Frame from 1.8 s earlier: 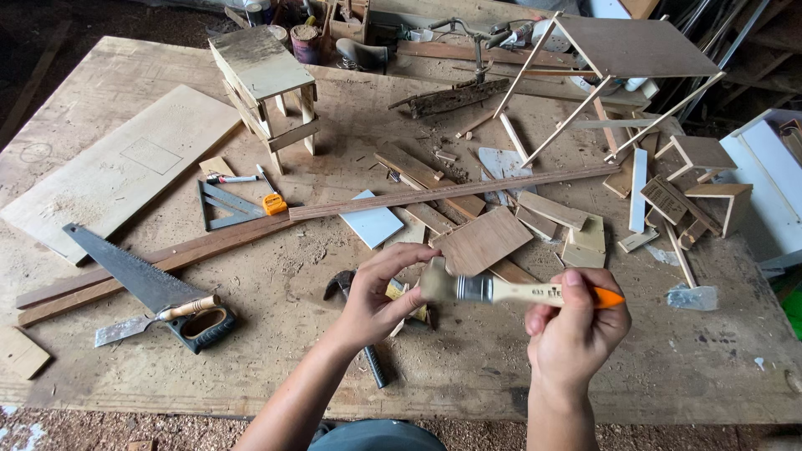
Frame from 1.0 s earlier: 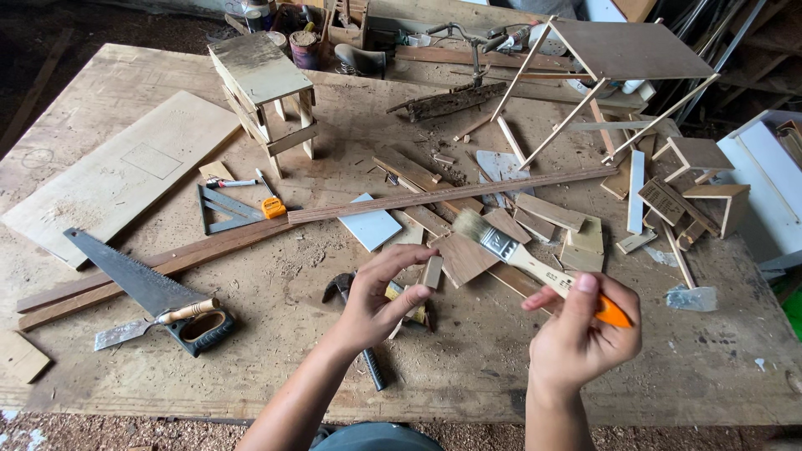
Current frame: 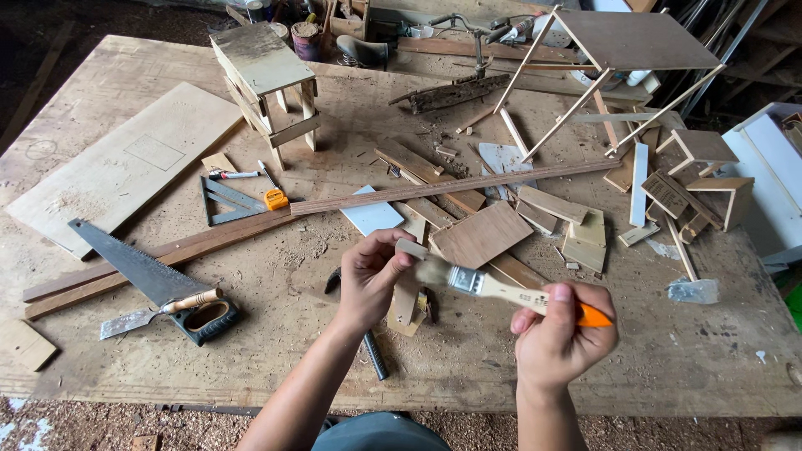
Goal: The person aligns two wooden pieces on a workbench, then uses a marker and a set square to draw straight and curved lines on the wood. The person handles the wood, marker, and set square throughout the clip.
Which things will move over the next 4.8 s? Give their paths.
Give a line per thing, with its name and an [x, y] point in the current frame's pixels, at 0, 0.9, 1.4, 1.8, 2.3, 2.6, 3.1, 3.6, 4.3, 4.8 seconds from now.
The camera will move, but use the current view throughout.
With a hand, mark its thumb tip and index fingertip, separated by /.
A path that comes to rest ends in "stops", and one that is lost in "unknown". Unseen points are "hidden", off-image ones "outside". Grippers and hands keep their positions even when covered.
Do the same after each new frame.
paintbrush with orange-tipped handle: [511, 292] [514, 301] [517, 280] [518, 288] [518, 286] [521, 276] [520, 287] [529, 269] [524, 268] [497, 278]
knife-shaped wooden piece with stick handle: [406, 288] [403, 285] [408, 288] [414, 285] [405, 276] [399, 275] [406, 273] [400, 266] [408, 261] [415, 272]
left hand: [408, 259]/[409, 240] [396, 244]/[404, 226] [427, 278]/[431, 246] [427, 288]/[432, 252] [402, 248]/[420, 236] [421, 244]/[422, 239] [394, 244]/[426, 237] [444, 267]/[412, 242] [449, 270]/[417, 237] [460, 291]/[416, 211]
right hand: [566, 287]/[555, 292] [568, 300]/[558, 300] [576, 273]/[561, 278] [568, 284]/[556, 285] [567, 287]/[558, 287] [573, 275]/[565, 281] [579, 286]/[569, 289] [589, 278]/[579, 278] [565, 278]/[565, 279] [546, 270]/[537, 281]

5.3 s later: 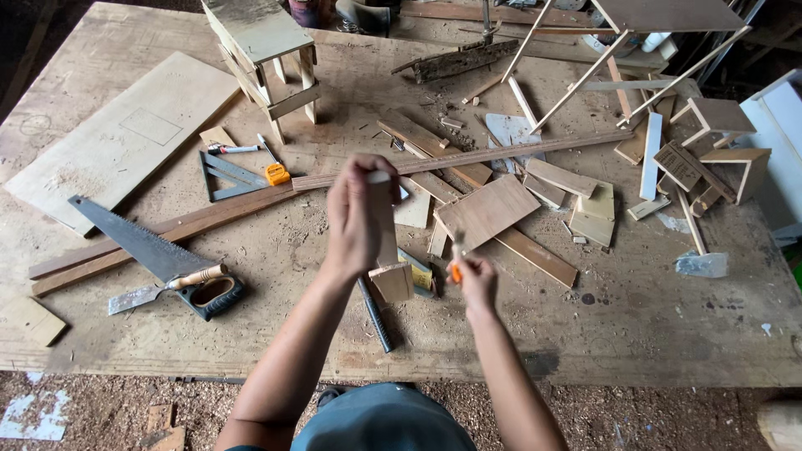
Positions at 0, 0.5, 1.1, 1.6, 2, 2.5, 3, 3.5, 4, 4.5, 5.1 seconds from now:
paintbrush with orange-tipped handle: [456, 257] [411, 262] [417, 253] [422, 245] stops
knife-shaped wooden piece with stick handle: [386, 238] [376, 210] [425, 218] [464, 140] [372, 190] [390, 215] [354, 236] [338, 201] [344, 235] [372, 240] [380, 275]
black claw hammer: [371, 304] [371, 304] [371, 304] [371, 304] [371, 304] [371, 304] [371, 304] [371, 304] [386, 263] [415, 257] [464, 283]
left hand: [354, 173]/[390, 179] [346, 284]/[368, 262] [367, 307]/[363, 259] [347, 237]/[376, 225] [370, 278]/[375, 277] [381, 294]/[373, 298] [360, 275]/[356, 282] [358, 270]/[347, 254] [333, 275]/[331, 274] [350, 270]/[350, 270] [347, 275]/[350, 277]
right hand: [457, 256]/[456, 262] [409, 261]/[415, 263] [405, 250]/[399, 234] [409, 240]/[406, 224] [406, 267]/[409, 285] [424, 277]/[428, 281] [360, 271]/[350, 282] [340, 281]/[342, 273] [380, 286]/[395, 277] [411, 278]/[422, 281] [461, 285]/[473, 293]

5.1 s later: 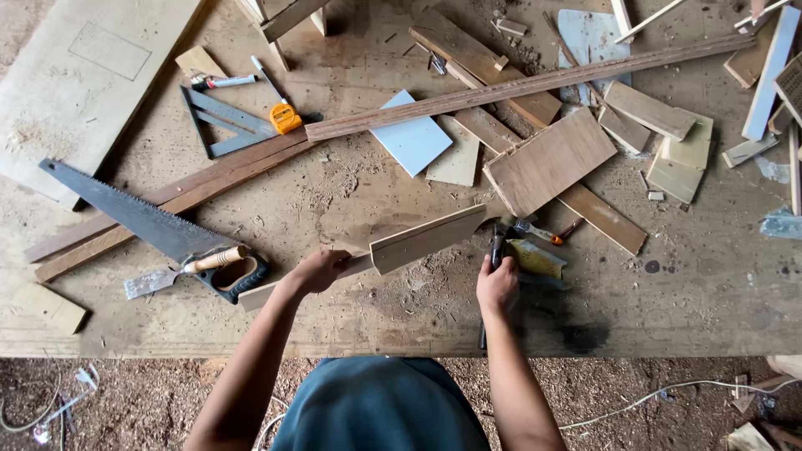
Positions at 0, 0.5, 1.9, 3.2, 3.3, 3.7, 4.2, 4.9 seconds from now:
knife-shaped wooden piece with stick handle: [388, 254] [395, 239] [382, 247] [367, 244] [370, 237] [368, 239] [385, 260] [385, 260]
black claw hammer: [494, 269] [488, 276] [488, 276] [479, 277] [485, 275] [513, 265] [494, 300] [494, 300]
left hand: [349, 262]/[352, 260] [350, 260]/[352, 258] [343, 257]/[338, 237] [438, 255]/[442, 219] [438, 253]/[444, 217] [438, 254]/[442, 221] [366, 257]/[392, 210] [354, 323]/[337, 256]
right hand: [487, 256]/[502, 265] [446, 240]/[444, 244] [420, 261]/[422, 263] [478, 250]/[489, 252] [485, 248]/[494, 252] [507, 248]/[519, 253] [414, 227]/[405, 213] [344, 273]/[322, 247]

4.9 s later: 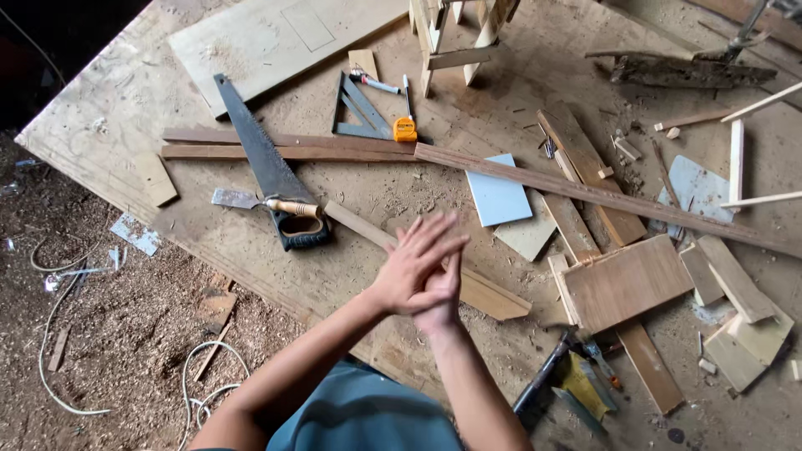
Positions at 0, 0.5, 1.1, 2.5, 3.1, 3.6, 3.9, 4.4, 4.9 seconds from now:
white marker with black cap: [377, 84] [377, 84] [377, 84] [446, 193] [541, 286] [739, 386] [589, 285] [471, 284] [475, 304]
left hand: [451, 294]/[462, 236] [379, 174]/[383, 171] [352, 85]/[355, 84] [411, 183]/[420, 174] [494, 272]/[490, 264] [412, 223]/[408, 226] [421, 233]/[426, 222] [465, 283]/[466, 268] [474, 305]/[477, 294]
right hand: [460, 252]/[438, 225] [397, 183]/[386, 170] [357, 95]/[359, 89] [440, 192]/[454, 170] [521, 264]/[505, 275] [701, 340]/[686, 345] [578, 277]/[579, 278] [484, 296]/[492, 292] [493, 312]/[491, 316]

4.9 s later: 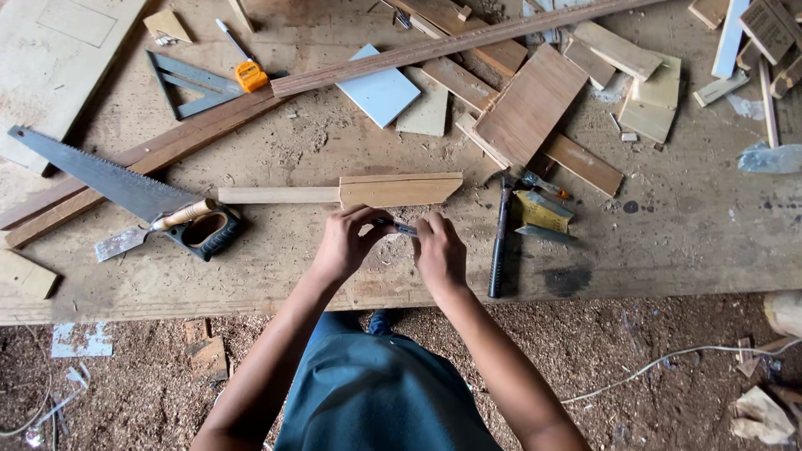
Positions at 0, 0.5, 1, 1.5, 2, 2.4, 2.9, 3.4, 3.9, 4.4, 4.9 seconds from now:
knife-shaped wooden piece with stick handle: [358, 192] [358, 192] [358, 192] [365, 178] [387, 173] [393, 163] [391, 156] [385, 159] [430, 76] [379, 95] [372, 157]
white marker with black cap: [403, 229] [417, 235] [443, 210] [431, 204] [429, 179] [418, 174] [398, 168] [424, 158] [455, 124] [446, 105] [383, 141]
left hand: [391, 232]/[388, 221] [415, 245]/[415, 229] [378, 224]/[374, 204] [365, 202]/[362, 161] [389, 192]/[386, 153] [390, 183]/[379, 141] [385, 173]/[376, 139] [381, 175]/[370, 139] [424, 127]/[388, 106] [375, 135]/[368, 127] [362, 177]/[367, 181]
right hand: [422, 226]/[423, 230] [431, 239]/[430, 235] [435, 199]/[441, 182] [428, 201]/[435, 183] [422, 181]/[429, 163] [407, 178]/[414, 162] [386, 176]/[393, 162] [417, 163]/[420, 147] [440, 117]/[462, 97] [424, 105]/[426, 83] [391, 146]/[396, 132]

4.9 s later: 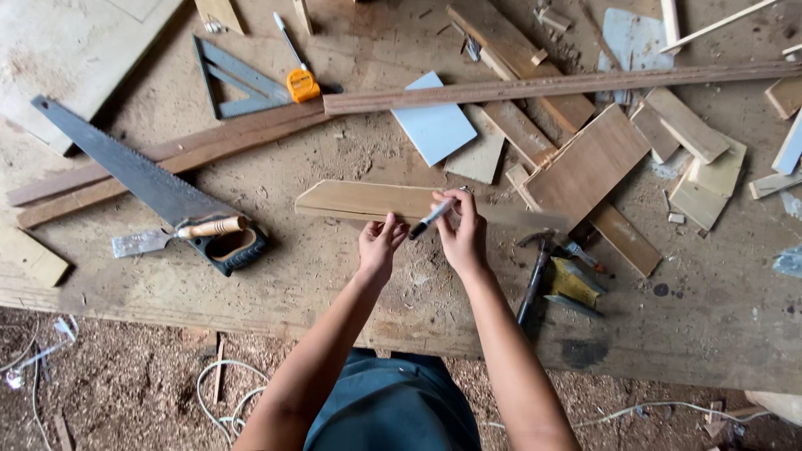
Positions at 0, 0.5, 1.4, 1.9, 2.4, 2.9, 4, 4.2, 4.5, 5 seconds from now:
knife-shaped wooden piece with stick handle: [407, 204] [403, 200] [394, 193] [384, 193] [375, 184] [362, 187] stops
white marker with black cap: [434, 215] [444, 233] [411, 236] [375, 238] [360, 230] [334, 235] [325, 247] [329, 243] [323, 247] [325, 249]
left hand: [389, 215]/[393, 218] [380, 215]/[384, 219] [349, 239]/[329, 222] [319, 247]/[307, 224] [316, 243]/[302, 217] [313, 240]/[297, 218] [310, 245]/[298, 222] stops
right hand: [434, 207]/[445, 195] [440, 223]/[452, 214] [404, 227]/[412, 215] [362, 229]/[361, 213] [354, 223]/[345, 202] [322, 227]/[321, 213] [307, 241]/[312, 233] [308, 237]/[314, 231] [301, 241]/[308, 235] [303, 243]/[310, 237]

